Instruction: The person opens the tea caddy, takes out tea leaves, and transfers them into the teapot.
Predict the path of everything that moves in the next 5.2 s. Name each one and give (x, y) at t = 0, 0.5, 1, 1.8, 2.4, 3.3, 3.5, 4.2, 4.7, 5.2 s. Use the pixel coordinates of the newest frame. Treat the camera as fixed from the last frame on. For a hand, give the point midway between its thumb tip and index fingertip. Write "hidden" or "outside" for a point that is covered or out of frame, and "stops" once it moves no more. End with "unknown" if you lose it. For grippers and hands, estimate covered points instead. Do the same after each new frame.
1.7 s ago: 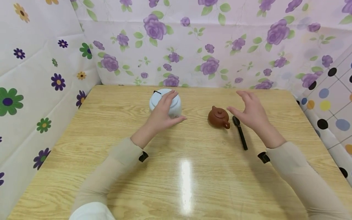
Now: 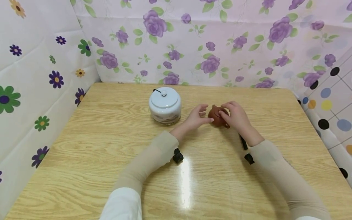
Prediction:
small brown clay teapot lid: (219, 112) (219, 113) (219, 113) (218, 118) (218, 140) (217, 148) stops
left hand: (207, 112) (210, 112) (211, 113) (210, 113) (210, 113) (210, 113) (210, 113) (205, 108) (193, 97) (171, 88)
right hand: (217, 110) (216, 111) (216, 110) (216, 117) (215, 138) (214, 146) (214, 146) (214, 130) (204, 116) (189, 105)

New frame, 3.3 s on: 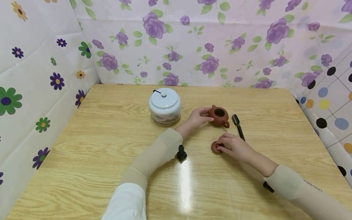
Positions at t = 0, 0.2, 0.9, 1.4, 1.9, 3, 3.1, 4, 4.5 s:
left hand: (210, 113) (210, 113) (205, 108) (193, 97) (171, 89) (165, 93) (165, 93) stops
right hand: (214, 146) (214, 145) (213, 130) (204, 116) (188, 105) (169, 101) stops

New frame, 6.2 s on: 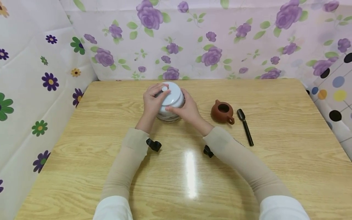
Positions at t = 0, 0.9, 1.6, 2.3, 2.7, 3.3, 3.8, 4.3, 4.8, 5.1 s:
white porcelain tea caddy lid with tassel: (168, 93) (166, 90) (155, 85) (134, 105) (133, 117) (143, 129) (149, 134) (150, 137) stops
left hand: (167, 89) (164, 87) (153, 81) (135, 100) (133, 111) (143, 124) (150, 130) (151, 133) stops

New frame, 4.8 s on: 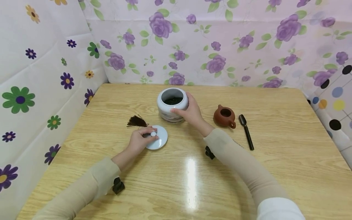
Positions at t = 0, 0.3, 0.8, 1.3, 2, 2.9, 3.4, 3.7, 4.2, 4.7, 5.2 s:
dark wooden tea scoop: (247, 132) (247, 132) (247, 132) (247, 132) (247, 132) (247, 131) (248, 131) (250, 130) (254, 127) (255, 124) (262, 116)
left hand: (156, 134) (156, 134) (156, 124) (159, 107) (161, 98) stops
right hand: (175, 101) (176, 100) (181, 97) (206, 99) (239, 118) (244, 138) (247, 143) (251, 142) (256, 133) (258, 126) (264, 118)

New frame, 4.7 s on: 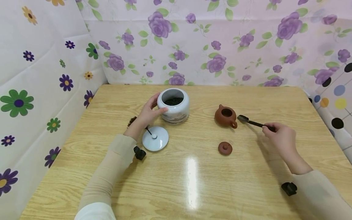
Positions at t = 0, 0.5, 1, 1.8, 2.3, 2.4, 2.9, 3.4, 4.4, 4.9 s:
dark wooden tea scoop: (257, 124) (263, 115) (266, 109) (246, 98) (233, 96) (231, 95) (219, 89) (200, 85) (182, 92) (180, 94)
right hand: (260, 126) (266, 118) (270, 110) (254, 96) (241, 90) (240, 89) (227, 84) (208, 78) (185, 83) (179, 86)

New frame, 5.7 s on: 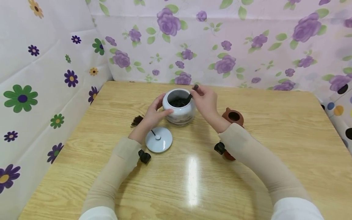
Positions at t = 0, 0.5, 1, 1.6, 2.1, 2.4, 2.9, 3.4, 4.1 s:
dark wooden tea scoop: (189, 97) (190, 98) (192, 97) (193, 96) (195, 96) (196, 96) (198, 94) (213, 90) (242, 93)
right hand: (189, 91) (190, 92) (194, 90) (196, 88) (200, 88) (203, 87) (207, 86) (223, 83) (254, 88)

